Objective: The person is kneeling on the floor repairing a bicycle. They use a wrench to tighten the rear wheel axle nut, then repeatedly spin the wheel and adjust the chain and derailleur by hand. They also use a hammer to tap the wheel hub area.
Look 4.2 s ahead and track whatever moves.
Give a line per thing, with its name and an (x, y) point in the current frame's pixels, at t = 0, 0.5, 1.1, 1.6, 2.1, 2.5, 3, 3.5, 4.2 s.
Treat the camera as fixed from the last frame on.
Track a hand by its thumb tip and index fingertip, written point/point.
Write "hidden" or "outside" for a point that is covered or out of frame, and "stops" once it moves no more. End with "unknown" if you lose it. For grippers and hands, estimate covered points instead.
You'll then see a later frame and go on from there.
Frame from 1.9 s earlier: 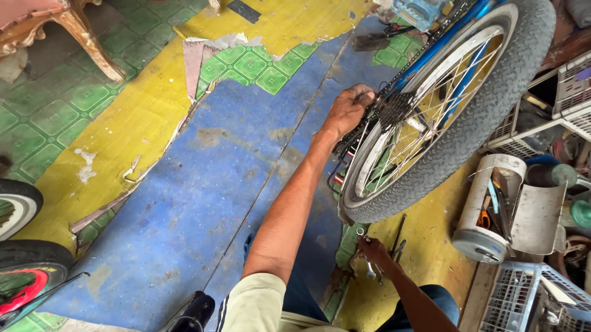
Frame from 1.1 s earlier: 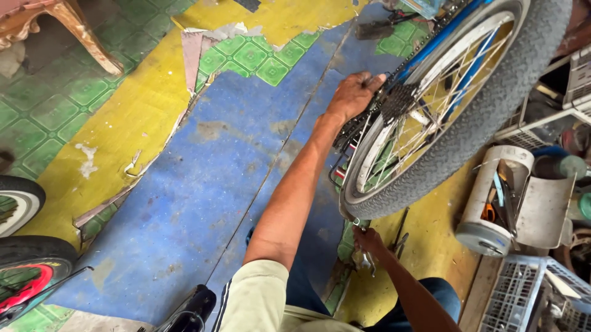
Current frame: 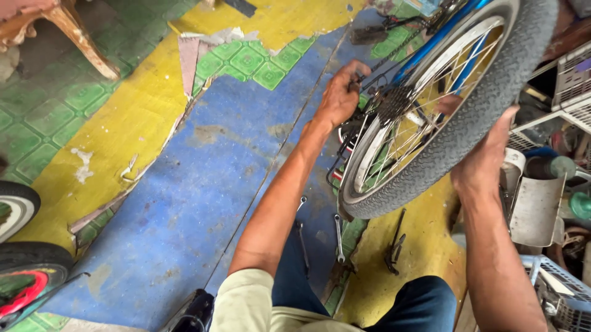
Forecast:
left hand: (356, 90)/(367, 77) (374, 88)/(372, 89) (374, 82)/(368, 94) (377, 82)/(368, 98) (378, 80)/(363, 101) (377, 81)/(366, 98) (379, 81)/(365, 99) (376, 82)/(364, 101) (377, 82)/(365, 96)
right hand: (521, 115)/(470, 95) (518, 110)/(491, 72) (496, 101)/(480, 64) (503, 98)/(484, 60) (507, 96)/(483, 58) (503, 98)/(480, 61) (507, 94)/(479, 60) (508, 93)/(486, 53) (509, 91)/(482, 51)

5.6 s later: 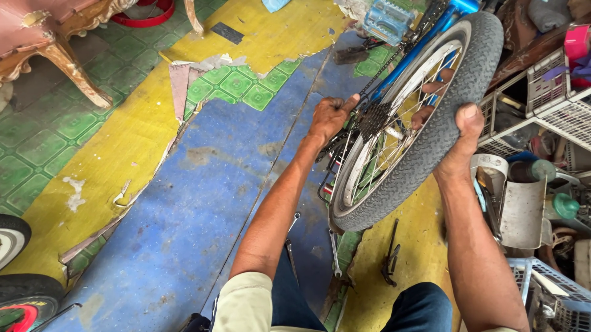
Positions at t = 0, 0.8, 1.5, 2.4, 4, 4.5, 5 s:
blue bicycle's rear wheel with grey tire: (416, 123) (411, 122) (402, 126) (401, 143) (402, 141) (400, 134) (399, 134)
left hand: (358, 100)/(346, 120) (359, 101)/(349, 120) (349, 103)/(351, 107) (280, 174)/(278, 176) (286, 161)/(282, 161) (345, 115)/(340, 115) (362, 106)/(356, 115)
right hand: (471, 113)/(447, 74) (468, 114)/(446, 79) (472, 118)/(443, 87) (472, 134)/(432, 111) (466, 122)/(439, 89) (462, 117)/(431, 90) (461, 116)/(427, 90)

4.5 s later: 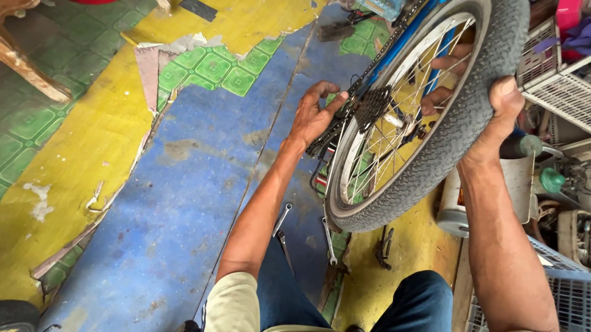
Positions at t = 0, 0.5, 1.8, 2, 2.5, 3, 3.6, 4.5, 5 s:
left hand: (347, 92)/(339, 93) (364, 81)/(357, 92) (309, 126)/(302, 129) (317, 123)/(306, 121) (311, 104)/(312, 104) (322, 100)/(323, 105) (349, 83)/(340, 79) (345, 93)/(347, 94) (347, 93)/(350, 100)
right hand: (510, 90)/(458, 58) (508, 88)/(452, 58) (507, 99)/(455, 59) (513, 90)/(456, 65) (513, 90)/(455, 65) (508, 93)/(453, 59) (513, 88)/(455, 57) (521, 81)/(457, 58) (522, 80)/(458, 60)

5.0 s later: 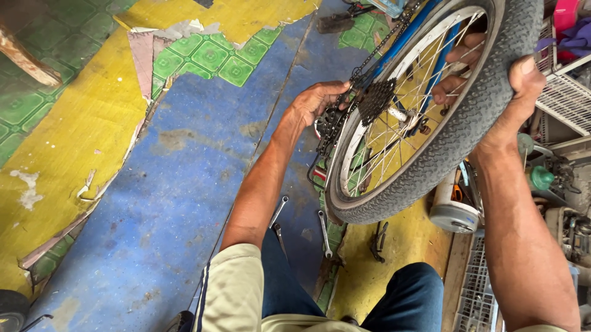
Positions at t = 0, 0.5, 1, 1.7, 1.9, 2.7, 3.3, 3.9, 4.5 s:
left hand: (349, 85)/(352, 92) (350, 84)/(353, 91) (348, 86)/(349, 92) (346, 89)/(347, 98) (345, 88)/(348, 92) (344, 83)/(349, 87) (353, 80)/(355, 85) (341, 87)/(341, 74) (342, 100)/(355, 87)
right hand: (531, 77)/(466, 55) (527, 71)/(470, 56) (521, 84)/(467, 65) (530, 83)/(468, 61) (530, 79)/(468, 63) (530, 82)/(472, 57) (474, 135)/(451, 83) (455, 152)/(448, 92) (451, 149)/(447, 90)

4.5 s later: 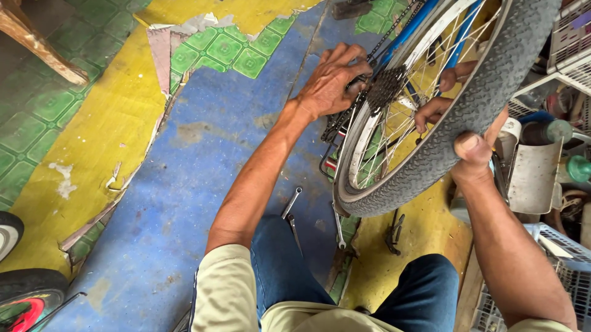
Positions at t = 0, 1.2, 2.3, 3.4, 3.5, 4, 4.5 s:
blue bicycle's rear wheel with grey tire: (436, 96) (413, 101) (369, 93) (437, 91) (436, 91) (434, 92) (420, 98)
left hand: (354, 89)/(368, 75) (365, 95)/(362, 74) (305, 90)/(322, 66) (367, 90)/(362, 80) (370, 89)/(364, 78) (362, 94)/(361, 76) (374, 80)/(371, 63)
right hand: (463, 139)/(462, 75) (416, 143)/(442, 113) (411, 127)/(434, 125) (420, 127)/(441, 134) (419, 127)/(438, 131) (424, 132)/(438, 117) (429, 127)/(434, 121)

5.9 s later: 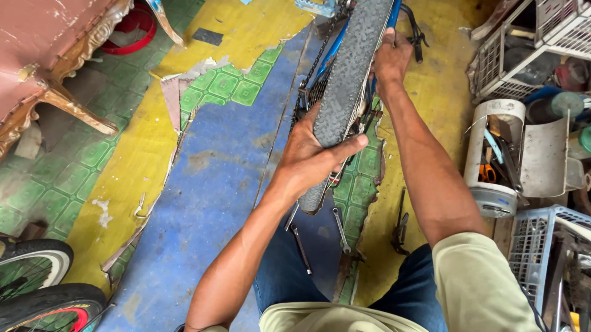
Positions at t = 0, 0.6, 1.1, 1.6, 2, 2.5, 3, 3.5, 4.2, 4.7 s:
blue bicycle's rear wheel with grey tire: (349, 83) (344, 88) (351, 80) (355, 69) (353, 70) (349, 74) (348, 74) (346, 87) (335, 102) (337, 102)
left hand: (365, 142)/(347, 106) (345, 164)/(327, 114) (349, 167)/(326, 120) (347, 169)/(327, 126) (347, 172)/(331, 130) (344, 180)/(332, 137) (346, 182)/(336, 142) (350, 185)/(311, 138) (336, 200)/(323, 189) (328, 201)/(321, 195)
right hand: (389, 26)/(377, 33) (389, 25)/(378, 42) (395, 31)/(386, 39) outside outside outside outside (380, 119)/(380, 104) (363, 85)/(360, 89) (368, 77)/(361, 85)

